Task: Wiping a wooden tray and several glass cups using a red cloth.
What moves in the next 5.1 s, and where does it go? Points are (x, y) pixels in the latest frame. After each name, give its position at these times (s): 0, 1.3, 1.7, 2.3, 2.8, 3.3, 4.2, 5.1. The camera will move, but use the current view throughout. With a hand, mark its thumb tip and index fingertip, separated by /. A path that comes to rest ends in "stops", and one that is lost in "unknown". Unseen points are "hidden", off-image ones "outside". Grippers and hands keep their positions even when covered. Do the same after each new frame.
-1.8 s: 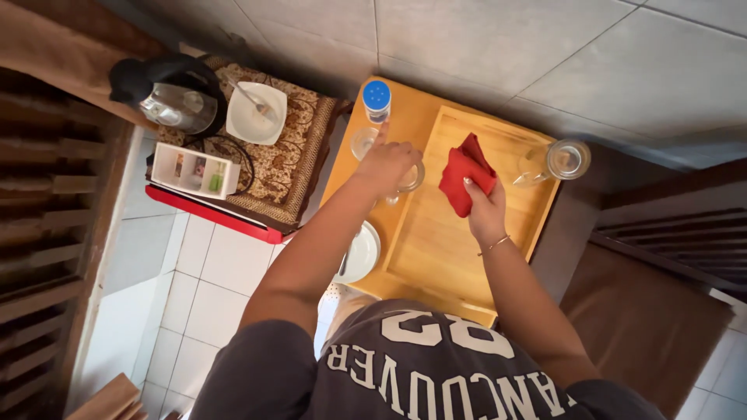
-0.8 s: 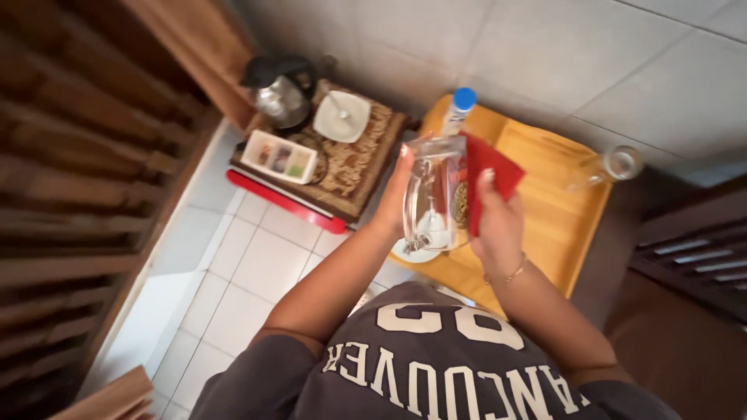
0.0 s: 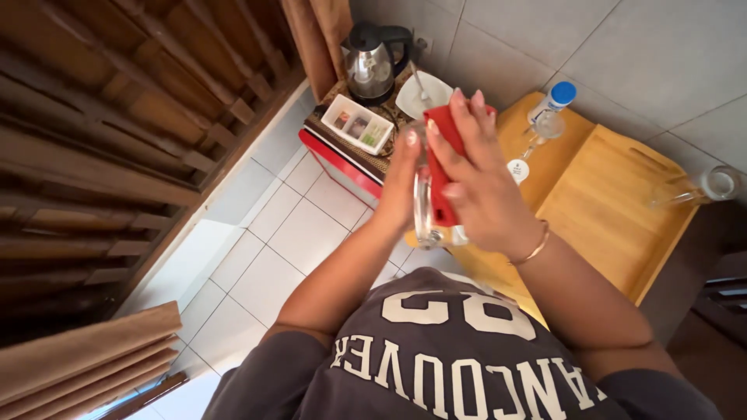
red cloth: (445, 157) (396, 232) (396, 231) (442, 202) (486, 157) (428, 194) (484, 152) (476, 191)
glass beer mug with printed logo: (425, 184) (371, 178) (369, 191) (411, 216) (444, 167) (412, 168) (439, 192) (447, 179)
left hand: (409, 134)/(435, 117) (318, 146)/(365, 115) (321, 157)/(386, 137) (368, 169)/(391, 129) (438, 203)/(415, 142) (385, 211)/(390, 138) (405, 232)/(409, 157) (390, 180)/(388, 137)
right hand: (455, 190)/(432, 128) (393, 263)/(395, 206) (398, 257)/(402, 185) (409, 255)/(443, 148) (454, 178)/(487, 106) (415, 219)/(422, 157) (459, 186)/(501, 90) (467, 196)/(475, 113)

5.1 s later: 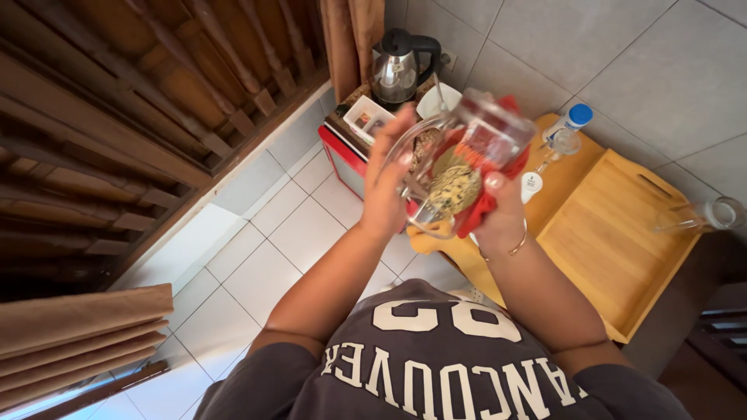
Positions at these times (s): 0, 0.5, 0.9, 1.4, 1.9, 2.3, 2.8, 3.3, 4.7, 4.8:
red cloth: (493, 175) (499, 167) (415, 207) (428, 213) (436, 220) (453, 189) (478, 178) (513, 167) (477, 193) (455, 189)
glass beer mug with printed logo: (465, 163) (480, 147) (425, 143) (415, 155) (414, 174) (412, 175) (429, 177) (424, 175) (442, 184) (432, 185)
left hand: (407, 160)/(410, 119) (478, 179)/(438, 108) (399, 133)/(415, 100) (391, 149)/(419, 119) (397, 161)/(429, 134) (388, 173)/(423, 129) (398, 145)/(414, 123) (429, 183)/(420, 134) (453, 218)/(440, 151) (459, 215)/(436, 147)
right hand: (485, 176)/(498, 102) (488, 164)/(514, 102) (400, 242)/(444, 169) (415, 247)/(453, 157) (423, 241)/(461, 150) (462, 191)/(456, 130) (477, 156)/(460, 142) (547, 150)/(526, 118) (478, 145)/(454, 126) (439, 173)/(443, 124)

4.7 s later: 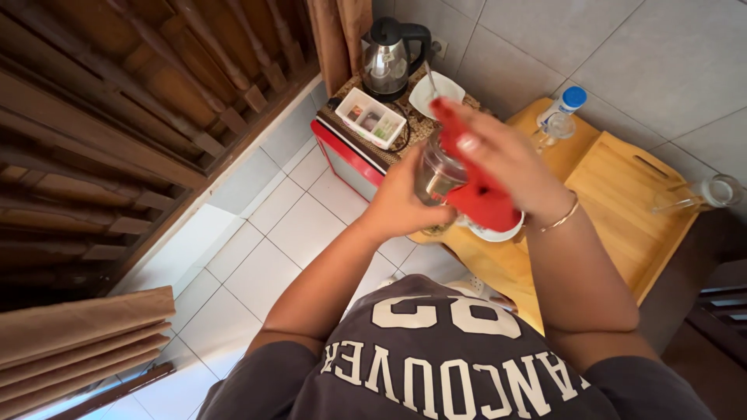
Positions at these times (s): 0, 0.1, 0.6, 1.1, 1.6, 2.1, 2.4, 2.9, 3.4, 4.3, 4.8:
red cloth: (476, 184) (453, 181) (445, 187) (450, 184) (456, 199) (597, 85) (472, 152) (482, 159) (454, 180) (491, 187) (475, 170)
glass beer mug with printed logo: (440, 175) (429, 177) (424, 175) (425, 178) (426, 181) (443, 170) (414, 127) (404, 115) (419, 109) (433, 117) (412, 112)
left hand: (452, 209)/(437, 141) (458, 207)/(432, 137) (455, 204)/(432, 134) (448, 190)/(451, 150) (451, 207)/(425, 130) (456, 198)/(432, 137) (417, 136)/(424, 114) (370, 92)/(416, 90) (395, 95)/(430, 94) (407, 139)/(439, 58) (344, 95)/(400, 78)
right hand: (475, 135)/(450, 114) (436, 165)/(439, 113) (437, 184)/(443, 120) (441, 164)/(450, 97) (443, 195)/(457, 106) (593, 91)/(616, 73) (425, 225)/(438, 184) (483, 205)/(463, 185) (429, 201)/(450, 158) (454, 205)/(443, 169) (456, 191)/(462, 168)

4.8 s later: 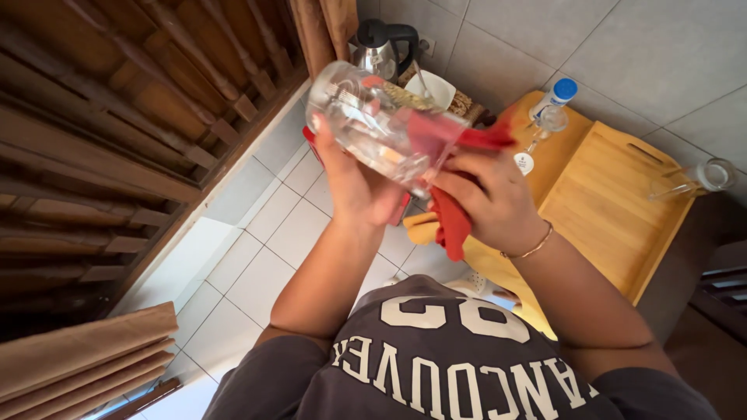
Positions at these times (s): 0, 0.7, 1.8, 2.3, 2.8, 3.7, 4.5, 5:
red cloth: (449, 175) (500, 173) (596, 152) (512, 163) (529, 190) (630, 189) (691, 205) (661, 183)
glass beer mug with printed logo: (383, 126) (425, 131) (387, 147) (451, 133) (705, 49) outside outside (655, 110)
left hand: (313, 120)/(369, 95) (385, 129)/(394, 62) (371, 189)/(362, 91) (462, 204)/(436, 120) (494, 191)/(513, 98) (570, 176)/(591, 118) (608, 189)/(616, 125) (591, 161)/(571, 120)
right hand: (435, 197)/(434, 175) (485, 175)/(478, 144) (632, 142)/(594, 131) (468, 178)/(479, 124) (473, 216)/(538, 130) (587, 187)/(588, 174) (658, 185)/(670, 180) (640, 179)/(685, 175)

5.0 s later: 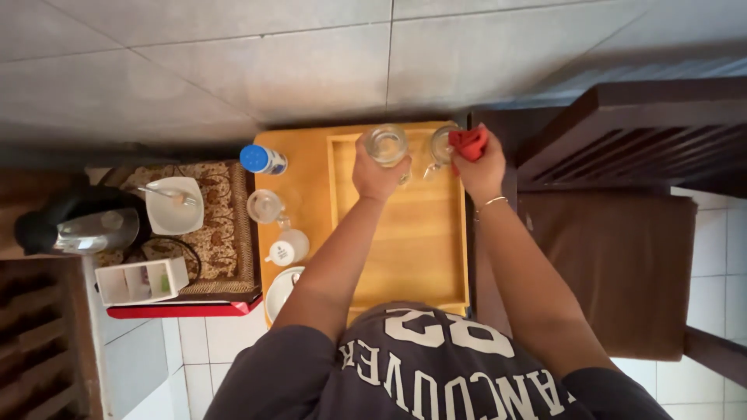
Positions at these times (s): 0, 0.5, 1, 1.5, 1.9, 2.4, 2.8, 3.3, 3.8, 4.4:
red cloth: (469, 142) (452, 146) (469, 148) (457, 165) (411, 178) (370, 203) (350, 211) (368, 157) (374, 190) (364, 196)
glass beer mug with printed logo: (388, 149) (396, 134) (403, 144) stops
left hand: (409, 157)/(370, 133) (422, 155)/(378, 139) (420, 172)/(374, 146) (430, 155)/(423, 148) (375, 173)/(377, 165) (361, 198)/(373, 189) (342, 202)/(359, 183) (320, 215)/(333, 207) (356, 217)/(328, 161) (354, 194)/(339, 158)
right hand: (454, 147)/(480, 127) (440, 154)/(451, 134) (449, 151)/(469, 130) (456, 172)/(454, 148) (435, 188)/(430, 161) (376, 215)/(382, 206) (354, 205)/(348, 183) (409, 134)/(395, 127) (391, 159)/(377, 145) (403, 177)/(380, 180)

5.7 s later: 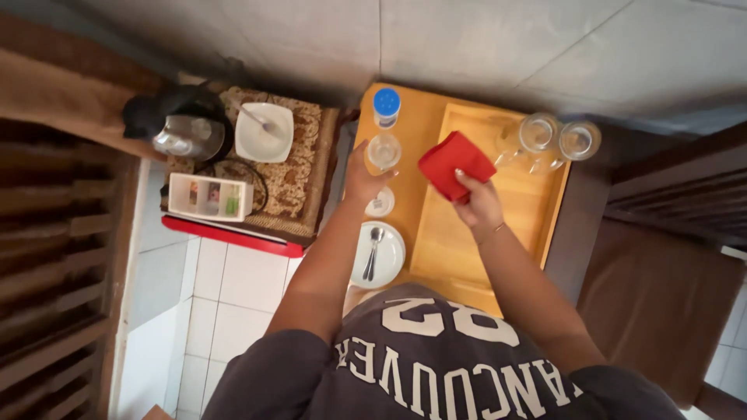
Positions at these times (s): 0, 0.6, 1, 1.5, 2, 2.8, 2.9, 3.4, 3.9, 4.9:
red cloth: (455, 165) (422, 167) (371, 177) (337, 168) (239, 309) (214, 354) (209, 349) (195, 346) (250, 306) (199, 300)
footed clear glass mug: (383, 154) (399, 180) (308, 213) (225, 301) outside outside outside outside outside outside
left hand: (395, 172)/(365, 139) (420, 180)/(408, 143) (374, 173)/(361, 156) (269, 196)/(292, 184) (178, 263)/(223, 228) (104, 315)/(169, 252) (129, 307)/(200, 245) (145, 291)/(206, 235) (154, 259)/(186, 206) (191, 314)/(214, 240)
right hand: (459, 171)/(461, 154) (436, 180)/(431, 147) (383, 207)/(367, 168) (344, 179)/(330, 140) (275, 336)/(216, 318) (260, 373)/(193, 358) (242, 366)/(167, 340) (237, 360)/(154, 332) (243, 376)/(205, 285) (238, 335)/(167, 305)

